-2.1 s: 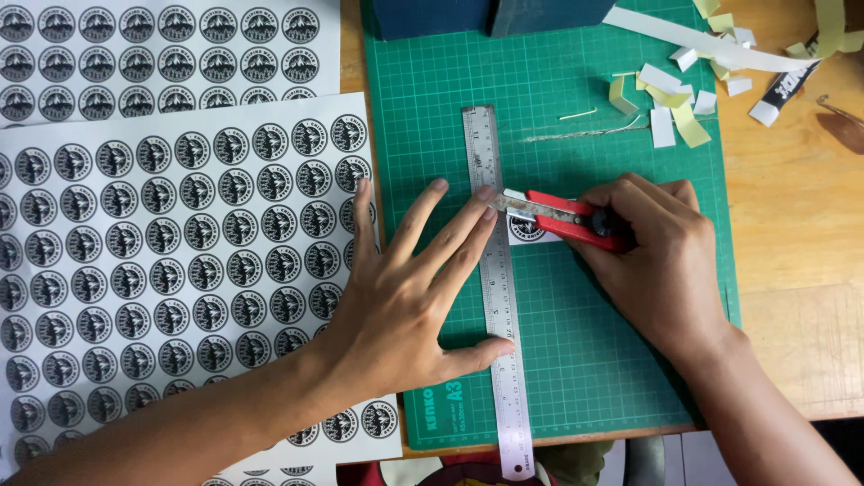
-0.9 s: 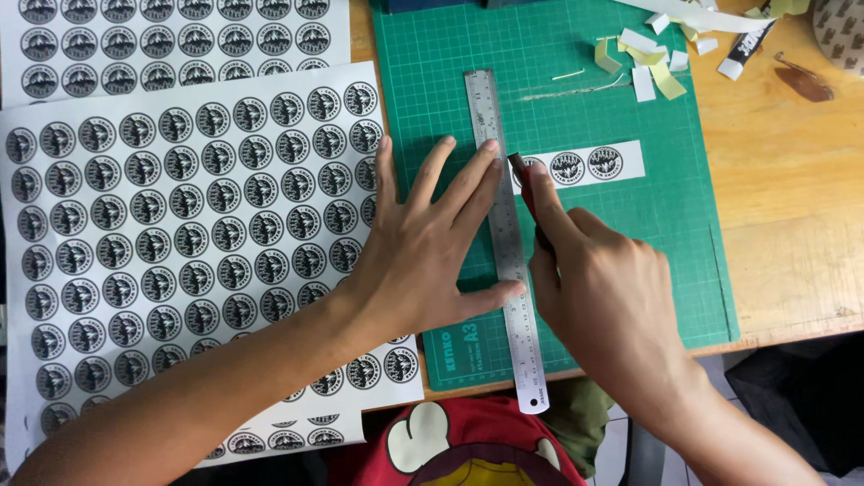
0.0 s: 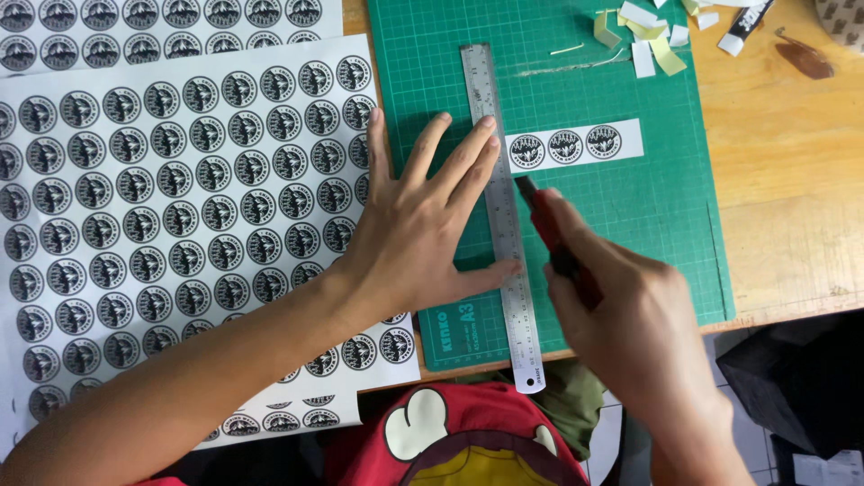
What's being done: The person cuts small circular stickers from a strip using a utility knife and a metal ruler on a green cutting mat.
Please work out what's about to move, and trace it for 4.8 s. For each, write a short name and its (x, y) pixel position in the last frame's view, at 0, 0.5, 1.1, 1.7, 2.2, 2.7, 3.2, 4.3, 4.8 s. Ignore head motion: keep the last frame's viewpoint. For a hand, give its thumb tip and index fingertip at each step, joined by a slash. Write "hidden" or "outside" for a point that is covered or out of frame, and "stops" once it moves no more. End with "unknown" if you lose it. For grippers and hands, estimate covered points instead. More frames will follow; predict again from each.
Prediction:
red utility knife: (559, 243) (626, 153) (645, 166) stops
metal ruler: (502, 219) (500, 225) (510, 219) (560, 190) (557, 188) (555, 189) (553, 190) (546, 205) (546, 205)
strip of round logo stickers: (567, 146) (567, 146) (567, 146) (554, 145) (561, 143) (568, 143) (568, 143) (523, 168) (515, 176)
single square-cut logo sticker: hidden hidden hidden (488, 151) (502, 148) (516, 149) (495, 148) (477, 177) (481, 187)
left hand: (528, 268)/(496, 138) (512, 240)/(487, 152) (481, 213)/(483, 166) (489, 212)/(484, 160) (500, 215)/(497, 145) (492, 210)/(512, 157) (491, 205)/(496, 147) (491, 188)/(479, 158) (481, 178)/(460, 200)
right hand: (561, 275)/(553, 197) (599, 162)/(621, 124) (503, 239)/(497, 190) (543, 195)/(536, 156) (538, 196)/(526, 160) (537, 197)/(528, 164) (535, 198)/(524, 159) (501, 167)/(506, 160) (496, 165)/(504, 168)

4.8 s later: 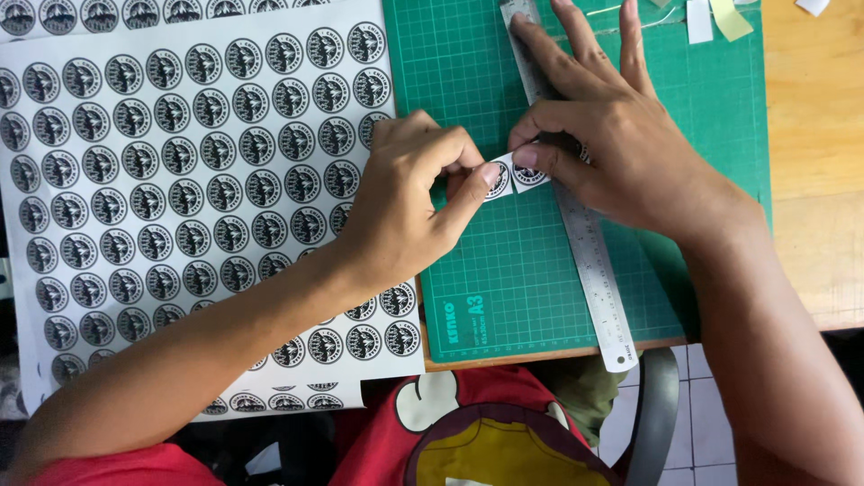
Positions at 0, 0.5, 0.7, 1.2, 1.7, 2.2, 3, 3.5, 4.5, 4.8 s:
red utility knife: (690, 163) (690, 163) (690, 163) (690, 163) (690, 163) (690, 163) (690, 163) (660, 180) (679, 147) (679, 147)
metal ruler: (568, 186) (568, 186) (568, 186) (568, 186) (568, 186) (568, 186) (534, 191) (533, 185) (509, 190) (510, 190)
strip of round logo stickers: (535, 165) (525, 172) (532, 165) (541, 152) (541, 152) (578, 150) (569, 147) (565, 161) (553, 165) (553, 165)
single square-cut logo sticker: (495, 178) (487, 184) (451, 195) (477, 180) outside hidden hidden hidden hidden hidden
left hand: (495, 168)/(471, 192) (485, 172)/(458, 199) (442, 172)/(414, 203) (476, 171)/(460, 195) (506, 209)/(489, 210) (500, 222)/(506, 186) (513, 222)/(506, 162) (513, 226)/(495, 145) (508, 235)/(507, 197) (525, 276)/(510, 188)
right hand: (514, 152)/(524, 154) (503, 157)/(509, 155) (518, 152)/(517, 159) (489, 169)/(488, 167) outside outside (514, 282)/(522, 213) (519, 274)/(549, 202) (497, 293)/(507, 249) (636, 188)/(733, 118)

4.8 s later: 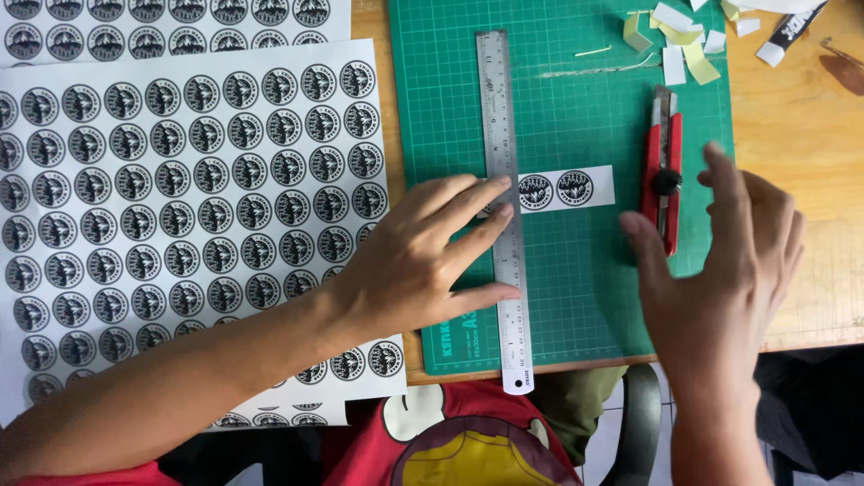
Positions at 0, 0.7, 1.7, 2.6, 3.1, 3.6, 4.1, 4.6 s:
red utility knife: (663, 175) (601, 148) (588, 155) (606, 190) (557, 232) (541, 237) (577, 276) (637, 167)
metal ruler: (505, 212) (511, 208) (512, 196) (512, 202) (508, 206) (506, 210) (502, 213) (498, 223)
left hand: (520, 295)/(506, 211) (537, 301)/(516, 206) (541, 288)/(518, 202) (542, 294)/(515, 207) (538, 298)/(510, 214) (538, 299)/(502, 223) (531, 297)/(505, 214) (492, 249)/(513, 202)
right hand: (623, 214)/(709, 153) (557, 195)/(605, 151) (555, 189)/(592, 154) (586, 218)/(619, 138) (555, 263)/(559, 190) (543, 279)/(547, 203) (565, 306)/(578, 234) (537, 240)/(583, 159)

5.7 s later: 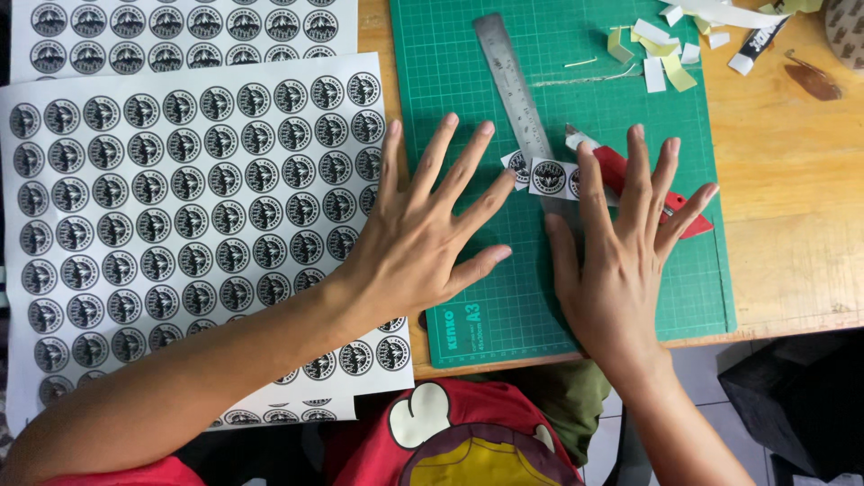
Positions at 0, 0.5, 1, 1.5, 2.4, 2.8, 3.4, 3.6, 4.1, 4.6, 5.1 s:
red utility knife: (635, 181) (639, 188) (639, 188) (639, 188) (639, 188) (639, 188) (639, 188) (639, 188) (639, 188) (622, 169) (615, 171)
metal ruler: (549, 186) (571, 155) stops
strip of round logo stickers: (563, 180) (563, 147) stops
single square-cut logo sticker: (518, 167) (501, 148) (488, 184) (485, 193) (479, 192) (488, 185) (479, 189) (545, 86) outside hidden hidden
left hand: (514, 250)/(514, 174) (497, 239)/(492, 160) (464, 224)/(479, 139) (454, 217)/(484, 152) (473, 198)/(473, 193) (476, 209)/(476, 171) (467, 185)/(472, 168) (474, 195)/(477, 163) (485, 209)/(488, 198) (483, 213)/(486, 187) (483, 217)/(490, 193)
right hand: (556, 211)/(580, 147) (501, 187)/(524, 143) (475, 210)/(489, 178) (477, 207)/(486, 178) (474, 207)/(483, 163) (499, 178)/(502, 173) (498, 197)/(497, 195) (559, 104)/(550, 121) outside (595, 220)/(620, 140) (579, 177)/(610, 133)

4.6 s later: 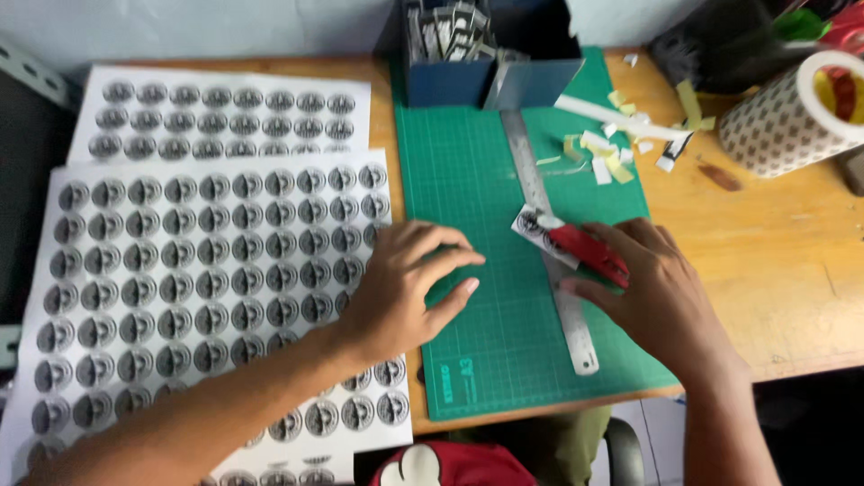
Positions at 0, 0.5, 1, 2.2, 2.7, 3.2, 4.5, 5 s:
red utility knife: (585, 248) (580, 250) (579, 237) (548, 239) (550, 233) (564, 228) (592, 198) (551, 253)
metal ruler: (547, 236) (547, 236) (547, 236) (547, 236) (547, 236) (547, 236) (563, 238) (523, 282)
strip of round logo stickers: (544, 236) (544, 236) (544, 236) (471, 272) (476, 271) (483, 270) (495, 247) (506, 237)
left hand: (477, 282)/(479, 262) (477, 286)/(482, 267) (473, 287)/(479, 267) (453, 265)/(477, 244) (459, 279)/(475, 272) (464, 281)/(476, 277) (461, 281)/(480, 271) (467, 286)/(472, 256)
right hand: (568, 289)/(582, 225) (552, 254)/(574, 220) (553, 247)/(570, 218) (529, 247)/(551, 208) (552, 251)/(570, 186) (561, 246)/(585, 189) (562, 214)/(564, 209) (530, 273)/(529, 268)

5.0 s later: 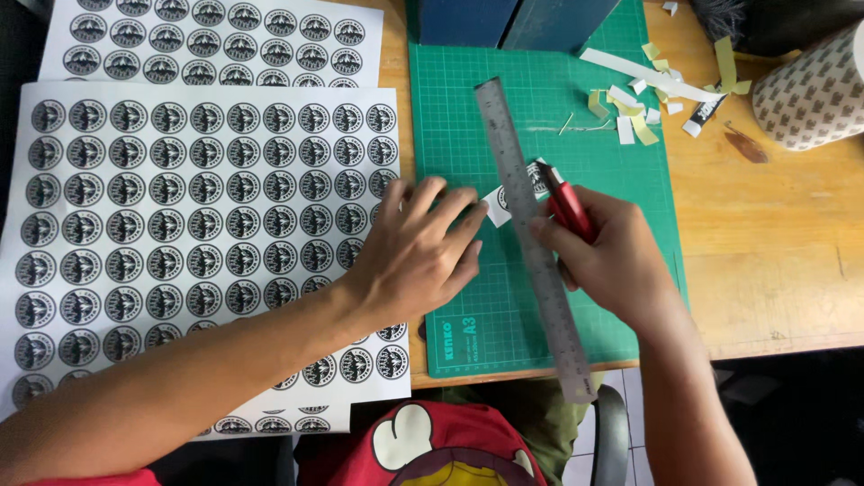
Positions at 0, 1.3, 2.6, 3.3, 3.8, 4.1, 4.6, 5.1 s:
red utility knife: (570, 209) (548, 245) (549, 265) (547, 264) (549, 262) (548, 262) (560, 253) (627, 195)
metal ruler: (535, 240) (501, 227) (503, 214) stops
strip of round logo stickers: (520, 192) (534, 195) (539, 194) stops
left hand: (475, 241)/(483, 209) (520, 276)/(494, 183) (520, 272)/(505, 185) (518, 270)/(501, 189) (518, 271)/(504, 190) (518, 270)/(502, 190) (527, 278)/(503, 200) (523, 273)/(498, 207)
right hand: (542, 232)/(541, 226) (538, 244)/(531, 194) (540, 244)/(527, 213) (544, 247)/(526, 213) (533, 249)/(526, 212) (530, 247)/(526, 212) (542, 249)/(541, 207) (595, 211)/(626, 166)

